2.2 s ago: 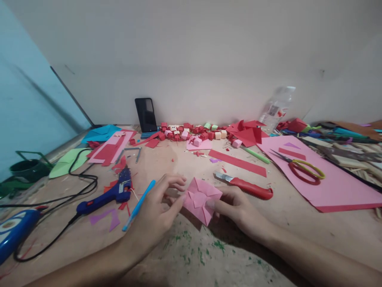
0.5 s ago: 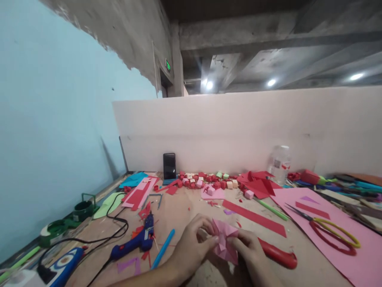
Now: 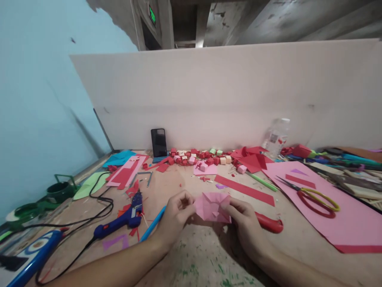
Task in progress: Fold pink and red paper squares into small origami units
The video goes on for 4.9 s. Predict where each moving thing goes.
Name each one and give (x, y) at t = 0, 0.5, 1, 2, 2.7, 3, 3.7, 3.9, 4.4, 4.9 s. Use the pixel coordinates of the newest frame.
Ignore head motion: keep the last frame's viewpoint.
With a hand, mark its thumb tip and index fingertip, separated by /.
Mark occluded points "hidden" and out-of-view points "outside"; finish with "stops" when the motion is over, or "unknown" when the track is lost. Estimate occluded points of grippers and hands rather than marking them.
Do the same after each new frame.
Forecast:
pink folded origami paper: (213, 207) (214, 211) (210, 213) (199, 209) (202, 213) (200, 209) (205, 214) (205, 214) (207, 219) (205, 228)
left hand: (198, 207)/(191, 210) (210, 212)/(198, 197) (208, 224)/(199, 220) unknown
right hand: (217, 204)/(221, 218) (216, 209)/(218, 221) (212, 213)/(214, 227) (217, 213)/(214, 214) (209, 216)/(212, 220) (213, 212)/(218, 217) (215, 209)/(213, 208) (215, 211)/(212, 213) (214, 211)/(213, 217) (210, 223)/(206, 221)

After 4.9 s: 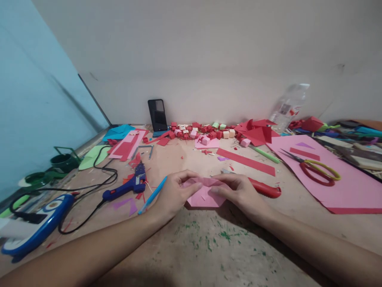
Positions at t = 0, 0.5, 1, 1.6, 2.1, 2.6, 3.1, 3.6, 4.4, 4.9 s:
pink folded origami paper: (205, 193) (207, 195) (204, 188) (207, 190) (209, 195) (212, 203) (210, 198) (206, 194) (200, 188) (199, 186)
left hand: (204, 185)/(203, 183) (206, 188)/(208, 188) (203, 184)/(203, 179) (203, 181)/(201, 183) (205, 183)/(202, 186) (209, 192)/(209, 197) (205, 182)/(200, 194) (202, 177)/(196, 188) (190, 168)/(186, 181) (188, 167)/(182, 181)
right hand: (210, 189)/(206, 187) (214, 186)/(206, 188) (208, 189)/(205, 181) (211, 187)/(212, 190) (211, 188)/(214, 196) (209, 193)/(210, 201) (209, 189)/(213, 200) (210, 188)/(213, 197) (209, 185)/(214, 198) (212, 184)/(218, 197)

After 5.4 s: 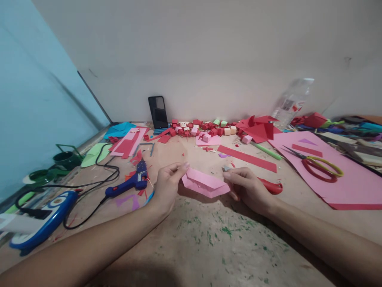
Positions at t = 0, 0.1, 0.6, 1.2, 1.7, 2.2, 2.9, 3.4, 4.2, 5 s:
pink folded origami paper: (204, 183) (205, 185) (211, 169) (211, 184) (215, 184) (212, 181) (210, 181) (215, 184) (212, 183) (210, 194)
left hand: (191, 164)/(187, 177) (194, 165)/(189, 178) (203, 170)/(199, 166) (209, 181)/(204, 191) (204, 185)/(203, 189) (211, 191)/(207, 186) (200, 173)/(200, 178) (212, 184)/(208, 180) (202, 176)/(202, 179) (208, 185)/(209, 180)
right hand: (220, 174)/(233, 194) (221, 173)/(233, 196) (218, 171)/(221, 185) (210, 188)/(206, 172) (212, 186)/(215, 186) (213, 185)/(213, 187) (213, 183)/(212, 186) (213, 183)/(214, 195) (219, 187)/(215, 187) (210, 197)/(218, 200)

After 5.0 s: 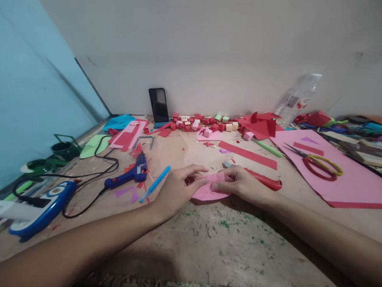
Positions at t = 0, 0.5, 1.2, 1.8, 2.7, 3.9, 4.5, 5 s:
pink folded origami paper: (209, 188) (210, 182) (209, 182) (211, 186) (209, 178) (211, 186) (212, 185) (213, 181)
left hand: (208, 180)/(209, 175) (207, 177)/(210, 178) (207, 180)/(208, 172) (208, 180)/(210, 187) (202, 170)/(198, 182) (209, 181)/(206, 188) (211, 183)/(200, 195) (211, 182)/(199, 195)
right hand: (209, 191)/(217, 194) (213, 183)/(208, 182) (210, 182)/(209, 182) (212, 180)/(214, 188) (214, 175)/(216, 186) (211, 183)/(215, 188) (213, 181)/(218, 185) (215, 174)/(214, 187)

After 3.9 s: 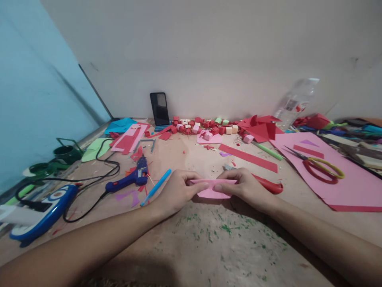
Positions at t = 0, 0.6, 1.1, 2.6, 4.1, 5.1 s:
left hand: (210, 184)/(207, 192) (212, 186)/(202, 198) (212, 185)/(200, 199) (213, 182)/(206, 193) (207, 180)/(205, 182) (207, 179)/(207, 177)
right hand: (212, 187)/(216, 191) (214, 184)/(219, 188) (216, 178)/(215, 190) (216, 176)/(222, 190) (214, 181)/(221, 193) (215, 181)/(213, 184)

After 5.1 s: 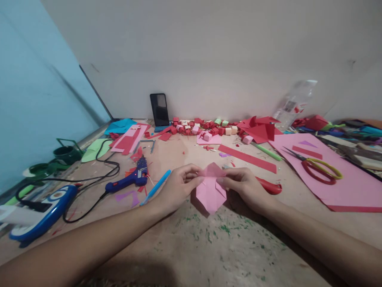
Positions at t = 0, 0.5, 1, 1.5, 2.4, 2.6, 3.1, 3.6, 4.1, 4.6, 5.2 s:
pink folded origami paper: (211, 189) (211, 192) (205, 196) (211, 190) (213, 194) (212, 194) (209, 194) (210, 196) (210, 203) (214, 191) (212, 188)
left hand: (206, 180)/(206, 178) (202, 181)/(202, 181) (205, 178)/(204, 178) (204, 178)/(201, 176) (203, 181)/(208, 180) (204, 177)/(208, 181) (205, 179)/(206, 177) (208, 182)/(208, 189) (210, 186)/(208, 197) (206, 184)/(209, 175) (203, 175)/(203, 177)
right hand: (215, 181)/(212, 184) (218, 181)/(211, 178) (219, 182)/(210, 179) (213, 180)/(209, 179) (219, 182)/(212, 179) (220, 183)/(210, 181) (213, 181)/(212, 187) (213, 184)/(216, 191) (209, 189)/(212, 196) (213, 177)/(208, 180) unknown

